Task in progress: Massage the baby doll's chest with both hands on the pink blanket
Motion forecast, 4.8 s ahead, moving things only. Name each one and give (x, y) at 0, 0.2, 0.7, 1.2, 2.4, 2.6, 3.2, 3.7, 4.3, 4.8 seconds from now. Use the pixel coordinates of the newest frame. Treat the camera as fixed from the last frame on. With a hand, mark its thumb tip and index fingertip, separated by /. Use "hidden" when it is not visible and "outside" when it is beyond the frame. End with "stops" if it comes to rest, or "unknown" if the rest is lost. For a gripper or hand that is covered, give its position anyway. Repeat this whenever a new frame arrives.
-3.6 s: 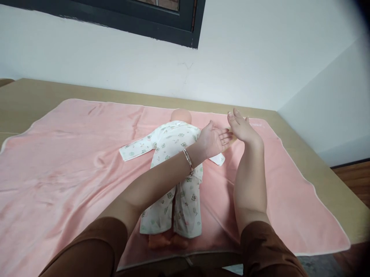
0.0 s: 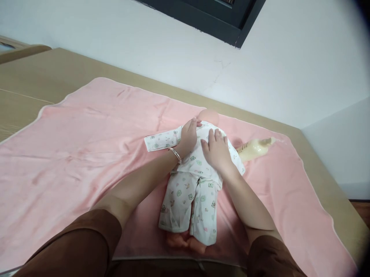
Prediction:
left hand: (194, 115)/(202, 123) (194, 118)/(201, 123) (194, 120)/(201, 124) (199, 131)/(205, 128) (204, 134)/(206, 133) (201, 136)/(203, 138) (202, 138)/(206, 135) (199, 136)/(202, 135) (199, 135)/(203, 130) (200, 135)/(205, 128)
right hand: (202, 140)/(207, 129) (198, 143)/(194, 133) (197, 144)/(192, 136) (207, 136)/(214, 137) (210, 137)/(214, 134) (208, 143)/(214, 139) (207, 140)/(213, 131) (206, 139)/(213, 135) (205, 137)/(211, 130) (206, 137)/(211, 130)

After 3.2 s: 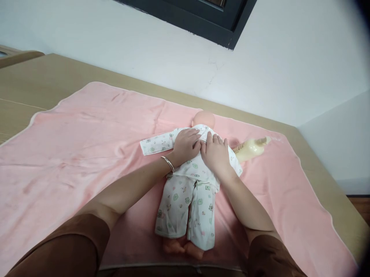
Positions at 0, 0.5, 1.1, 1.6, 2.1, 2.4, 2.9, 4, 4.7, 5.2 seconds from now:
left hand: (197, 140)/(202, 137) (195, 138)/(198, 136) (195, 137)/(199, 131) (196, 137)/(200, 130) (197, 137)/(200, 128) (196, 137)/(201, 127) (196, 139)/(200, 135) (200, 139)/(203, 134) (196, 138)/(199, 129) (196, 138)/(199, 130)

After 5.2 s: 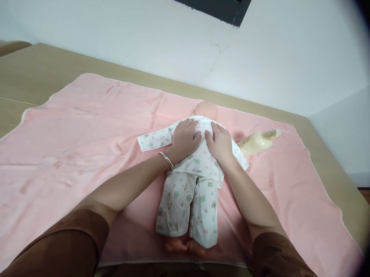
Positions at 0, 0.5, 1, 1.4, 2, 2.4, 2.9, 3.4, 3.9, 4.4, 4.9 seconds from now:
left hand: (197, 132)/(199, 123) (201, 133)/(202, 132) (203, 134)/(205, 131) (202, 133)/(204, 128) (199, 131)/(201, 128) (199, 132)/(201, 125) (200, 132)/(201, 125) (200, 132)/(201, 125) (199, 132)/(201, 125) (200, 130)/(201, 124) (199, 129)/(199, 120)
right hand: (207, 131)/(211, 122) (206, 138)/(208, 128) (207, 136)/(208, 126) (206, 133)/(209, 121) (205, 133)/(212, 122) (204, 133)/(210, 123) (204, 132)/(209, 121) (204, 131)/(211, 121) (203, 132)/(210, 124) (205, 132)/(209, 117) (201, 135)/(200, 123)

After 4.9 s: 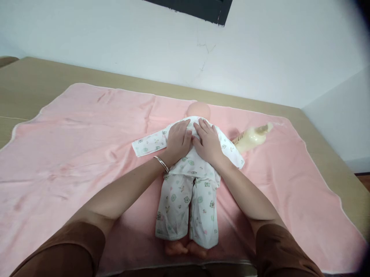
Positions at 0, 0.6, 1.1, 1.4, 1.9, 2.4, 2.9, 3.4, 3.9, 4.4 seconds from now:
left hand: (191, 131)/(191, 121) (192, 132)/(193, 121) (208, 165)/(203, 160) (194, 174)/(202, 175) (195, 189)/(205, 185) (211, 184)/(213, 178) (255, 205)/(235, 213) (253, 118)/(268, 135) (240, 137)/(257, 153) (216, 129)/(236, 139)
right hand: (194, 135)/(193, 124) (194, 136)/(192, 124) (210, 126)/(204, 118) (279, 111)/(271, 97) outside/(357, 91) unknown

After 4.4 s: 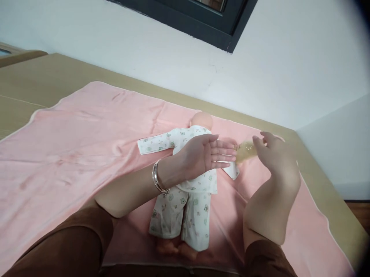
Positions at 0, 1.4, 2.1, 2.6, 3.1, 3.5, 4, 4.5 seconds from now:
left hand: (218, 137)/(233, 147) (197, 116)/(235, 122) (239, 168)/(244, 159) (214, 146)/(220, 143) (190, 132)/(194, 127) (191, 133)/(194, 127) (192, 139)/(195, 129) (194, 140)/(198, 131)
right hand: (255, 137)/(258, 134) (185, 192)/(202, 144) (204, 201)/(213, 146) (214, 139)/(209, 123) (195, 141)/(195, 132) (192, 145)/(190, 134) (189, 149)/(186, 136) (197, 146)/(207, 134)

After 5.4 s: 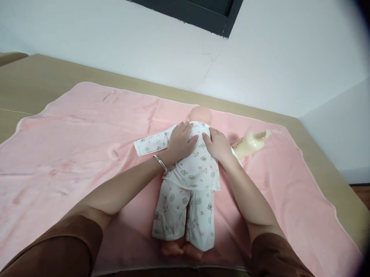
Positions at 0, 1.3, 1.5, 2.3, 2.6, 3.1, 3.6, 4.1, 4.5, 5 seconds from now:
left hand: (196, 136)/(195, 125) (197, 138)/(195, 126) (199, 139)/(198, 136) (196, 137)/(193, 126) (198, 139)/(197, 132) (197, 138)/(198, 130) (195, 137)/(196, 128) (194, 137)/(197, 129) (194, 137)/(195, 126) (194, 137)/(193, 125)

